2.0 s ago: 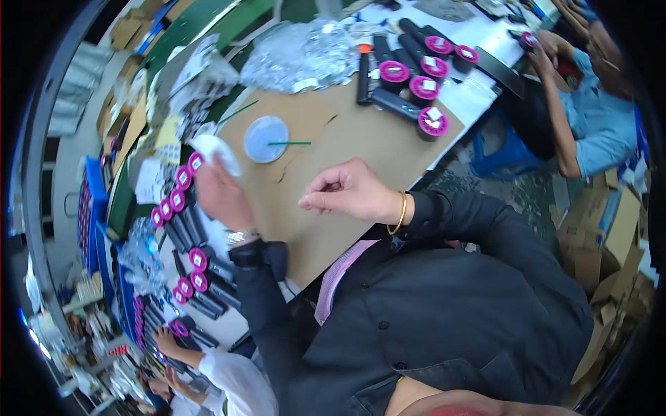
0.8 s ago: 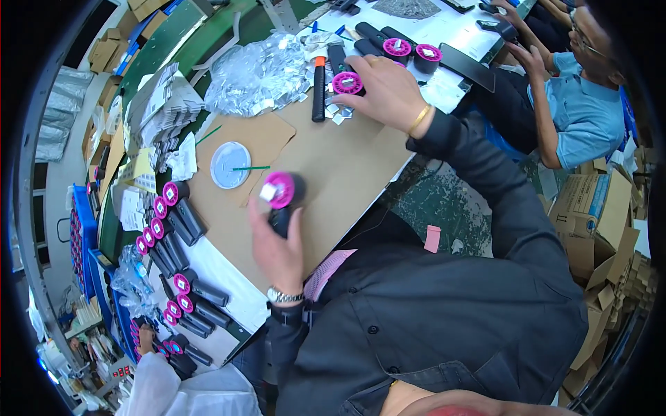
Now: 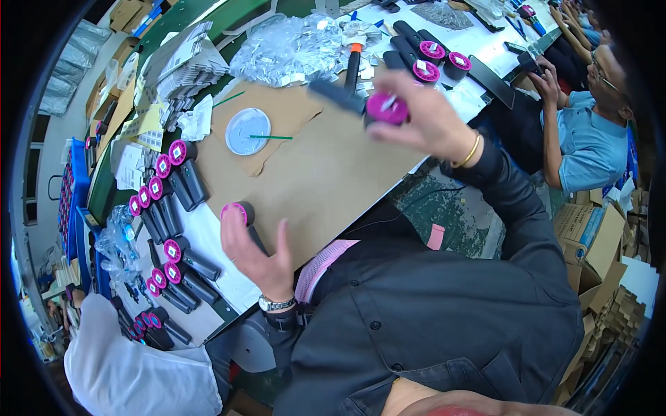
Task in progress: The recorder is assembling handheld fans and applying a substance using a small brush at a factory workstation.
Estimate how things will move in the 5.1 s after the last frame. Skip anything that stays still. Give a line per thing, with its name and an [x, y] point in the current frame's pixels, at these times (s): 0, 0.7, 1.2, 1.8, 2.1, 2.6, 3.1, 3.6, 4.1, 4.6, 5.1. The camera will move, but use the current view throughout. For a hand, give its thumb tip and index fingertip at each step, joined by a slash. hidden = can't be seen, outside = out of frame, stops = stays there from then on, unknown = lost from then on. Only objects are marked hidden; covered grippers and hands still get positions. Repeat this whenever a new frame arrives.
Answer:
black handheld fan with pink head: [366, 105] [266, 215] [260, 222] stops
black handheld fan with pink head: [395, 62] [400, 80] [368, 138] [286, 215] [284, 207] stops
black handheld fan with pink head: [416, 62] [416, 62] [416, 62] [416, 62] [410, 58] [406, 69] [318, 198] [311, 200] stops
black handheld fan with pink head: [421, 43] [421, 43] [421, 43] [421, 43] [421, 43] [421, 43] [421, 43] [414, 41] [412, 37] [350, 181] [334, 196]
left hand: [280, 220]/[232, 208] [280, 226]/[245, 215] [265, 229]/[226, 227] [321, 249]/[300, 224] [321, 246]/[310, 221] [319, 241]/[309, 216] [337, 248]/[321, 215] unknown
right hand: [372, 134]/[376, 93] [395, 99]/[413, 78] [395, 148]/[383, 124] [301, 193]/[277, 201] [395, 71]/[419, 53] [415, 82]/[424, 58] [334, 180]/[305, 183] [402, 56]/[412, 40] [411, 52]/[425, 38] [369, 161]/[343, 162] [346, 217]/[329, 176]

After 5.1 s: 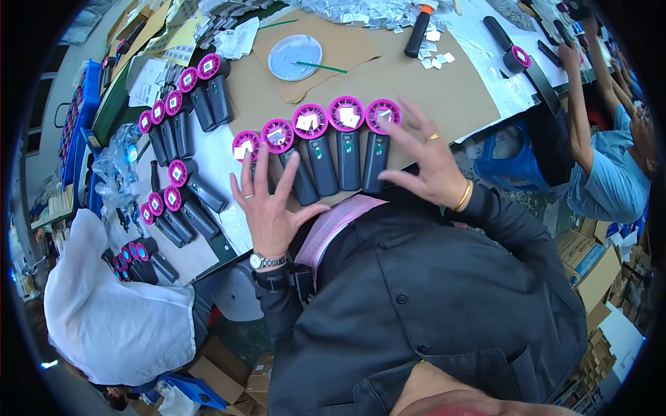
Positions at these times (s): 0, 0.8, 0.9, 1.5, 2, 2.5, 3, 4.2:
black handheld fan with pink head: [317, 148] [299, 142] [299, 142] [294, 151] [262, 155] stops
black handheld fan with pink head: [348, 142] [325, 123] [325, 123] [319, 129] [306, 134] [297, 141] [282, 125] [282, 125]
black handheld fan with pink head: [379, 142] [353, 141] [354, 140] [347, 124] [333, 129] [323, 131] stops
thin green brush: [322, 67] [322, 67] [322, 67] [322, 67] [322, 67] [322, 67] [322, 67] [309, 59]
left hand: [325, 202]/[295, 152] [344, 193]/[329, 147] [347, 185]/[333, 140] [338, 191]/[332, 157] [328, 182]/[309, 146] [334, 184]/[318, 151] [307, 207]/[272, 169] [342, 174]/[332, 142]
right hand: [384, 169]/[380, 119] [361, 157]/[358, 102] [358, 155]/[357, 101] [351, 121]/[342, 83] [339, 127]/[330, 83] [330, 135]/[324, 87] [327, 139]/[322, 89] [329, 66]/[330, 53]

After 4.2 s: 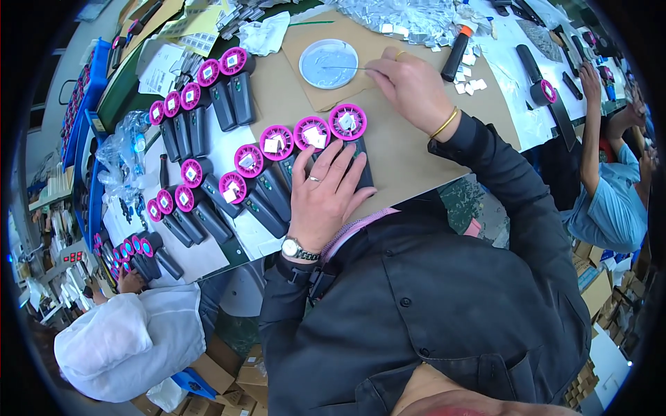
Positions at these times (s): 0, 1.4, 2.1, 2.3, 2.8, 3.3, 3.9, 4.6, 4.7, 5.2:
thin green brush: [349, 68] [358, 47] [364, 45] [367, 46] [384, 95] [374, 130] [373, 133] [377, 143] [379, 143] [387, 133]
left hand: [367, 190]/[362, 158] [350, 135]/[353, 122] [356, 146]/[363, 132] [352, 155]/[360, 133] [347, 159]/[353, 138] [347, 152]/[349, 142] [347, 153]/[350, 142] [342, 146]/[338, 140] stops
right hand: [366, 77]/[369, 63] [386, 47]/[381, 51] [395, 46]/[388, 48] [401, 48]/[393, 51] [426, 93]/[419, 93] [411, 144]/[402, 134] [415, 149]/[398, 139] [426, 160]/[408, 152] [427, 162]/[410, 153] [421, 135]/[418, 128]

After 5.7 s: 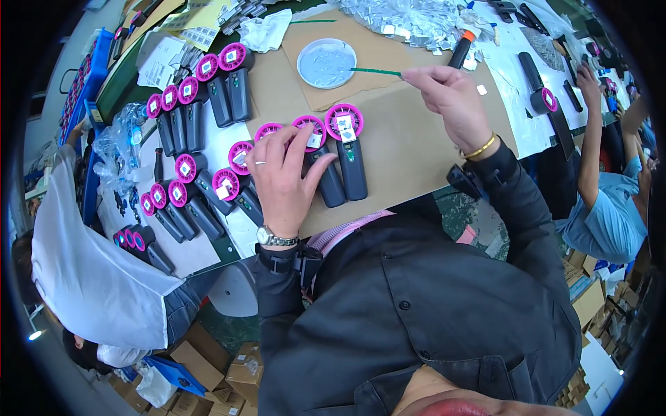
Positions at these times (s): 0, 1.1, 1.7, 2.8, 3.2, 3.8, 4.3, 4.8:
thin green brush: [375, 71] [356, 68] [356, 54] [360, 81] [333, 141] [334, 141] [338, 151] [359, 103]
left hand: [321, 152]/[309, 128] [312, 151]/[313, 132] [311, 159]/[318, 142] [309, 163]/[311, 145] [312, 158]/[311, 148] [312, 158]/[311, 148] [309, 154]/[301, 150] [291, 158]/[275, 152]
right hand: [407, 73]/[401, 75] [376, 62]/[377, 67] [383, 56]/[380, 63] [394, 85]/[389, 83] [376, 155]/[358, 145] [378, 156]/[357, 149] [383, 163]/[366, 161] [391, 116]/[390, 107]

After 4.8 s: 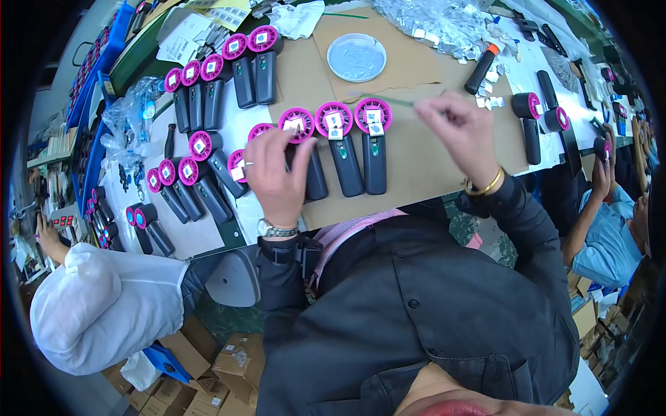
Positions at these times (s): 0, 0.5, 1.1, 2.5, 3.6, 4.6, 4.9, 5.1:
thin green brush: [387, 99] [386, 61] [368, 61] [343, 96] [330, 133] [374, 71] [387, 56] [380, 54]
left hand: [313, 145]/[298, 137] [302, 141]/[297, 127] [302, 147]/[307, 133] [303, 155]/[305, 139] [303, 151]/[299, 145] [276, 145]/[258, 136] [271, 150]/[266, 141] [270, 150]/[267, 138]
right hand: [417, 116]/[416, 107] [408, 62]/[408, 61] [392, 60]/[387, 64] [389, 94]/[381, 87] [366, 140]/[353, 127] [407, 75]/[397, 78] [410, 56]/[410, 58] [401, 54]/[400, 55]

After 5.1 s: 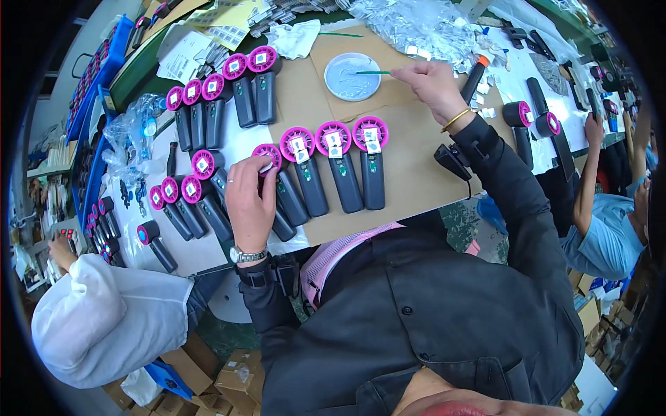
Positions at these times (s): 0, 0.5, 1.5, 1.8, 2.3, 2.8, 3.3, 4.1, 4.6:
thin green brush: [373, 72] [363, 76] [348, 56] [295, 135] [283, 168] [282, 168] [288, 178] [383, 68] [363, 77]
left hand: [271, 170]/[267, 159] [273, 173]/[272, 158] [270, 182]/[269, 169] [273, 184]/[270, 175] [275, 183]/[269, 176] [274, 182]/[270, 175] [270, 177]/[260, 181] [252, 193]/[239, 180] [256, 197]/[249, 185]
right hand: [394, 71]/[392, 72] [390, 74]/[384, 78] [392, 60]/[379, 65] [333, 127]/[327, 123] [324, 180]/[300, 173] [329, 180]/[305, 172] [332, 185]/[312, 182] [404, 68]/[409, 69] [385, 73]/[384, 76]

